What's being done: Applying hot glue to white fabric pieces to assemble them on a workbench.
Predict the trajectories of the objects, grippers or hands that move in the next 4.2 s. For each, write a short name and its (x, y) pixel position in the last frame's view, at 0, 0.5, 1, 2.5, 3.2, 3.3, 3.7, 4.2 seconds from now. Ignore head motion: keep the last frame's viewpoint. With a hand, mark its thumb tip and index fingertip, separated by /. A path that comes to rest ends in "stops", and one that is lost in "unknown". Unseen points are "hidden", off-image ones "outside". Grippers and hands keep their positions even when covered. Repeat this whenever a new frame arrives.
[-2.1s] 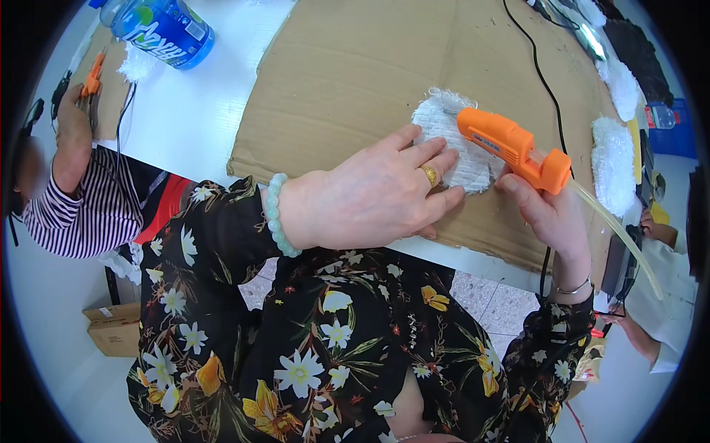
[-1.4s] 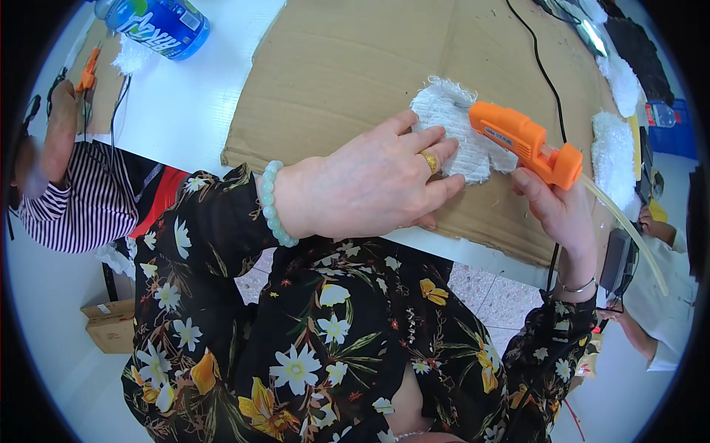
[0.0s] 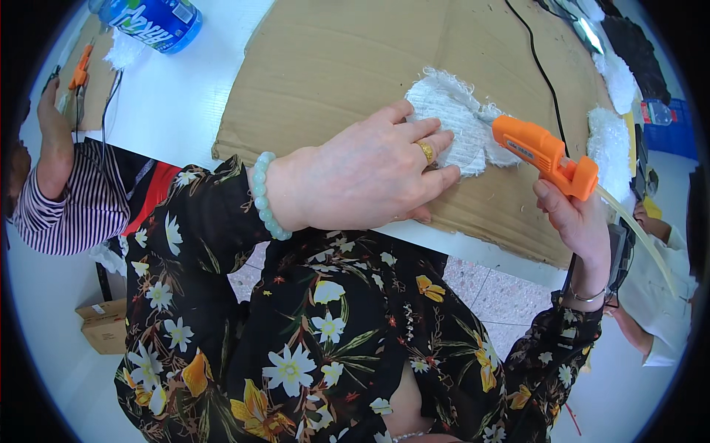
orange hot glue gun: (548, 155) (528, 137) (524, 138) (577, 124) (545, 124) stops
left hand: (413, 210)/(448, 169) (422, 211)/(444, 169) (432, 217)/(456, 181) (432, 214)/(458, 174) (442, 82)/(444, 63) (442, 81)/(443, 66) (442, 95)/(442, 93) (449, 136)/(452, 100)
right hand: (539, 185)/(542, 169) (518, 170)/(524, 159) (514, 174)/(520, 159) (568, 141)/(532, 137) (540, 129)/(502, 116) stops

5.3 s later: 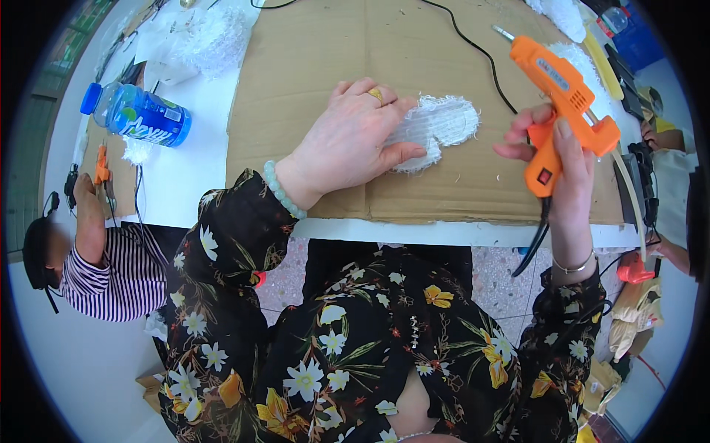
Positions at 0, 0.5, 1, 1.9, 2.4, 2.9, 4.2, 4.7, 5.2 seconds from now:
orange hot glue gun: (571, 97) (496, 131) (490, 124) (525, 121) (523, 118) (528, 116) (567, 127) (572, 129) (557, 131)
left hand: (414, 148)/(410, 105) (403, 137)/(406, 97) (412, 138)/(411, 101) (415, 136)/(415, 101) (414, 136)/(414, 102) (408, 132)/(413, 103) (422, 131)/(454, 117) (434, 124)/(480, 111) (401, 114)/(426, 59)
right hand: (564, 119)/(534, 111) (490, 167)/(497, 159) (487, 159)/(496, 151) (519, 153)/(524, 149) (519, 153)/(525, 152) (521, 149)/(528, 147) (562, 150)/(545, 151) (567, 154)/(550, 153) (551, 155)/(543, 166)

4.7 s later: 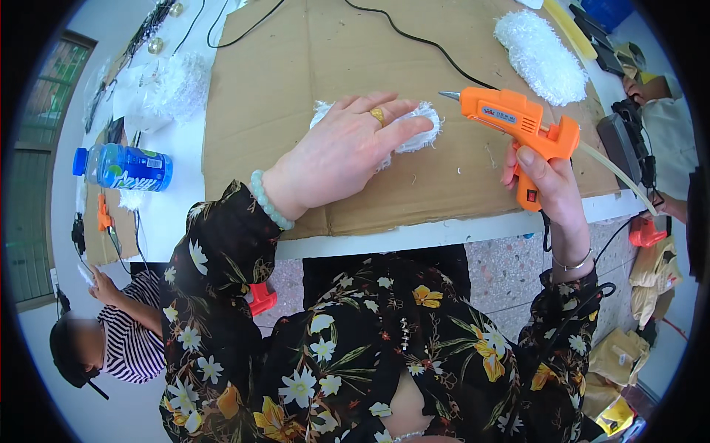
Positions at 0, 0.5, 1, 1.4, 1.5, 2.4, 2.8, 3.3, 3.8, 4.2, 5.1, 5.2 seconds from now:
orange hot glue gun: (527, 122) (511, 127) (505, 116) (486, 114) (477, 114) (473, 111) (481, 113) (487, 119) (491, 114) (481, 117) stops
white fluffy fabric piece: (384, 132) (384, 132) (389, 150) (400, 158) (389, 161) stops
left hand: (382, 144)/(425, 123) (349, 139)/(364, 81) (368, 213)/(374, 152) (379, 239)/(408, 191) (380, 239)/(411, 196) (385, 232)/(413, 198) (388, 229)/(411, 196) (388, 232)/(412, 199) (387, 222)/(405, 200) (388, 232)/(410, 201) unknown
right hand: (522, 151)/(507, 149) (506, 154)/(500, 165) (500, 145)/(494, 141) (481, 148)/(484, 143) (474, 145)/(479, 140) (470, 144)/(479, 135) (479, 147)/(488, 137) (483, 151)/(492, 136) (489, 148)/(495, 138) (480, 151)/(491, 142) stops

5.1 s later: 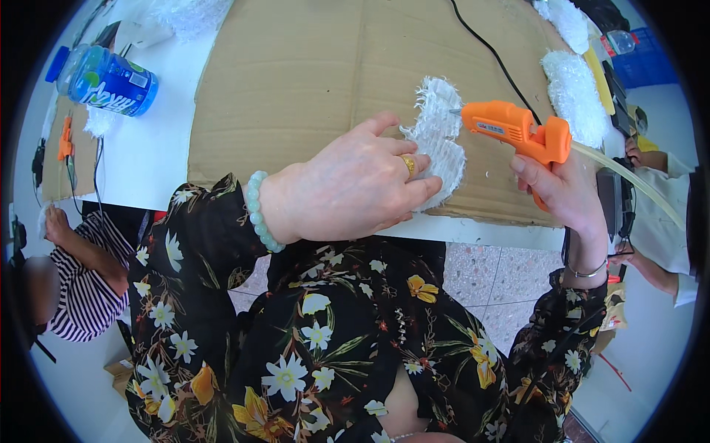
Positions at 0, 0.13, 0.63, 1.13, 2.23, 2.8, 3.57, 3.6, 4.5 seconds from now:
orange hot glue gun: (521, 128) (520, 126) (522, 127) (521, 131) (521, 133) (548, 113) (516, 137) (517, 137) hidden
white fluffy fabric piece: (437, 141) (437, 141) (437, 141) (437, 141) (437, 141) (437, 141) (437, 141) (437, 141) (417, 142)
right hand: (514, 157)/(520, 153) (514, 156)/(519, 152) (515, 159)/(519, 150) (514, 163)/(519, 159) (514, 163)/(519, 158) (542, 142)/(538, 144) (518, 144)/(485, 139) (517, 144)/(486, 139) unknown

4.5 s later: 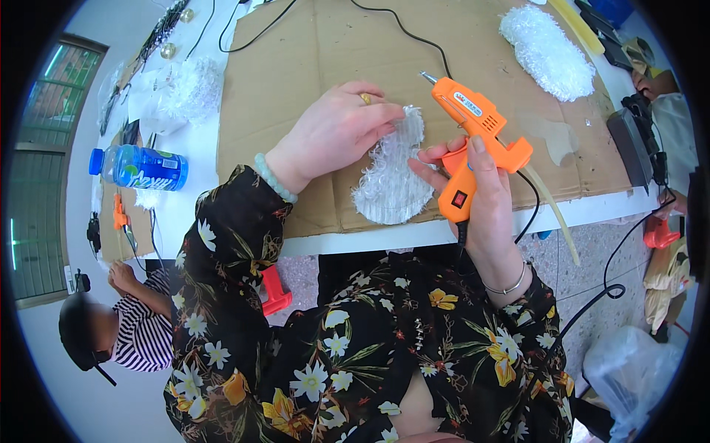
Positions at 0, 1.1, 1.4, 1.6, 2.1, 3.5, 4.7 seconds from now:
orange hot glue gun: hidden (483, 123) (474, 105) (463, 95) (458, 92) (473, 162) (469, 155)
white fluffy fabric piece: (395, 166) (393, 177) (397, 181) (395, 180) (397, 182) (407, 183) (407, 181)
left hand: (384, 131)/(393, 117) (389, 133)/(412, 114) (365, 149)/(386, 134) (370, 148)/(386, 116) (369, 138)/(387, 115) (373, 132)/(385, 114) (374, 127)/(386, 115)

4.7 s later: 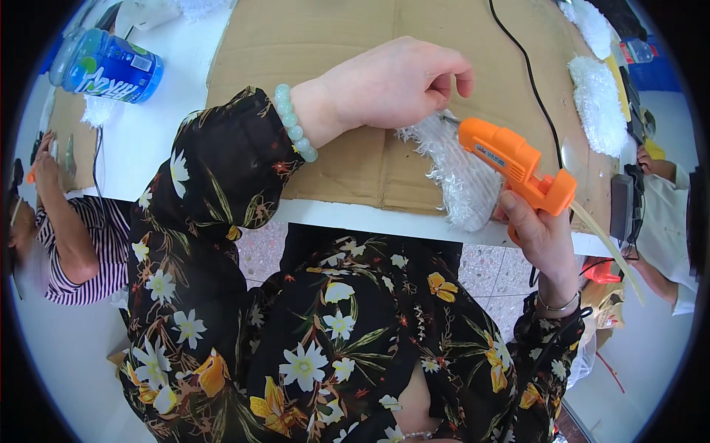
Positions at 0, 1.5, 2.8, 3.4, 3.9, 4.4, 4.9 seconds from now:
orange hot glue gun: (520, 165) (551, 147) (548, 147) (560, 160) (525, 205) (516, 202) (523, 197)
white fluffy fabric piece: (456, 166) (459, 174) (458, 181) stops
left hand: (440, 96)/(458, 90) (402, 154)/(428, 131) (387, 200)/(446, 154) (409, 210)/(461, 200) (400, 241)/(452, 220) (417, 232)/(454, 217) (402, 241)/(454, 219)
right hand: (505, 197)/(503, 191) (549, 157)/(515, 151) (544, 157)/(511, 154) (557, 176)/(521, 166) (507, 239)/(507, 225) (497, 234)/(503, 227) (503, 229)/(507, 223)

